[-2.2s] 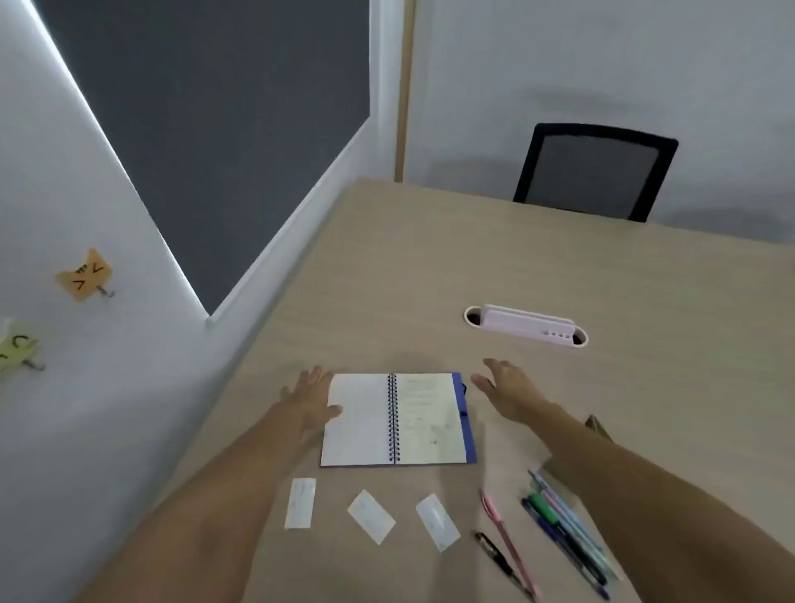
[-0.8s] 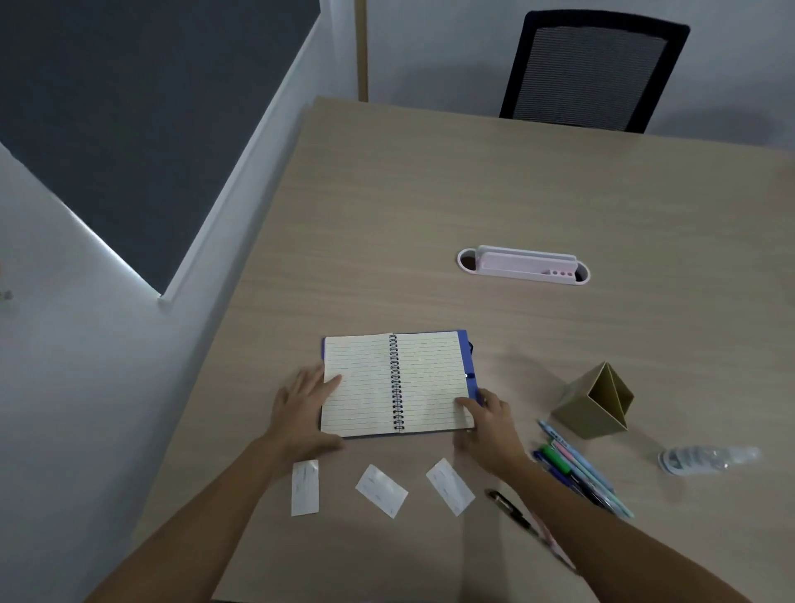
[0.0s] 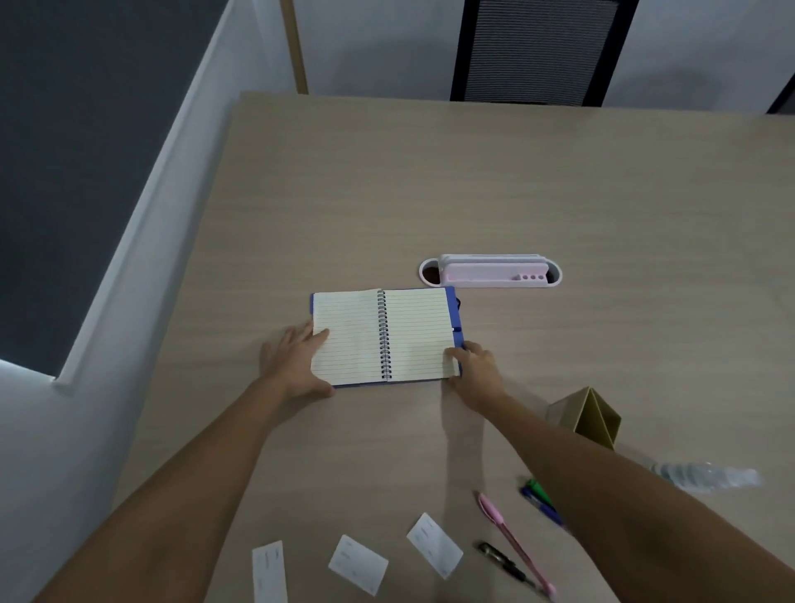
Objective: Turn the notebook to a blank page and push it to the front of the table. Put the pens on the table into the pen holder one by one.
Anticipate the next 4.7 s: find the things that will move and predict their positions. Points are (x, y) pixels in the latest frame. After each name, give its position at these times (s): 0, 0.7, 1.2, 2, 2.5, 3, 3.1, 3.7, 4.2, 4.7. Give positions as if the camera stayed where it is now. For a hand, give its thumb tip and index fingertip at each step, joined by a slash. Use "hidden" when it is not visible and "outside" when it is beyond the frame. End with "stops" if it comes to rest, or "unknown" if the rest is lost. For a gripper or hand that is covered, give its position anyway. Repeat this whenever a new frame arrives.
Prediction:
pink pen: (514, 543) (528, 557) (566, 504) (621, 453) stops
black pen: (512, 569) (512, 569) (512, 569) (512, 569) (519, 569) (640, 406) (627, 416) (587, 417) stops
light blue pen: (569, 489) (570, 494) (535, 459) (645, 423) (631, 426) stops
pink and teal pen: (583, 512) (583, 512) (583, 512) (583, 512) (583, 512) (599, 522) (641, 522) (722, 467) (771, 495) (771, 495)
green-capped black marker: (542, 494) (542, 494) (542, 494) (542, 494) (542, 494) (542, 494) (542, 494) (550, 514) (537, 503) (567, 388)
pale blue and white pen: hidden hidden hidden (683, 587) (683, 587) (683, 587) (683, 587) (683, 587) (609, 530) (682, 460)
left hand: (334, 394)/(323, 327) (504, 508)/(492, 490) (521, 471)/(517, 455) (590, 453)/(572, 414) (507, 560)/(502, 561) (632, 381)/(623, 367) (622, 390)/(617, 378) (538, 488)/(542, 465) (539, 512)/(534, 497) (645, 421)/(628, 413)
right hand: (456, 378)/(448, 351) (599, 502)/(593, 505) (579, 497)/(574, 491) (659, 422)/(650, 428) (602, 501)/(596, 493) (602, 519)/(599, 510) (622, 520)/(624, 519) (634, 431)/(630, 430) (604, 522)/(603, 511) (704, 476)/(692, 470)

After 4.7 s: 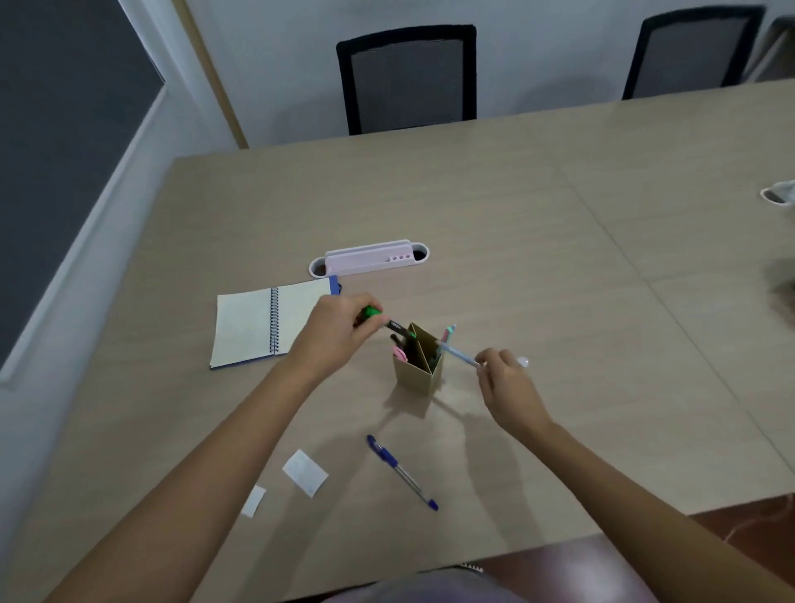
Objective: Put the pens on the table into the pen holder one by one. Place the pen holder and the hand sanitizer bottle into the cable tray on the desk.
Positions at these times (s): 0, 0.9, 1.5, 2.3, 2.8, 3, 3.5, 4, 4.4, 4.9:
green-capped black marker: (390, 324) (355, 257) stops
pale blue and white pen: (465, 358) (387, 260) stops
dark blue ballpoint pen: (402, 472) (412, 482) (367, 329) (350, 247) stops
tan pen holder: (419, 361) (419, 361) (412, 362) (382, 307) (372, 263) stops
clear hand sanitizer bottle: (522, 364) (522, 364) (522, 364) (522, 364) (522, 364) (522, 364) (522, 364) (483, 334) (423, 259) (417, 252)
left hand: (385, 317)/(380, 316) (381, 441)/(368, 439) (341, 313)/(337, 309) (342, 301)/(364, 302) (334, 257)/(360, 262) (335, 247)/(360, 258) (407, 365)/(399, 342) (409, 374)/(399, 349) stops
right hand: (481, 367)/(479, 367) (441, 398)/(445, 349) (437, 386)/(420, 333) (392, 329)/(393, 290) (384, 277)/(380, 251) (380, 279)/(384, 248) (526, 339)/(503, 347) (469, 355)/(468, 340) (414, 276)/(420, 259) (426, 300)/(437, 277)

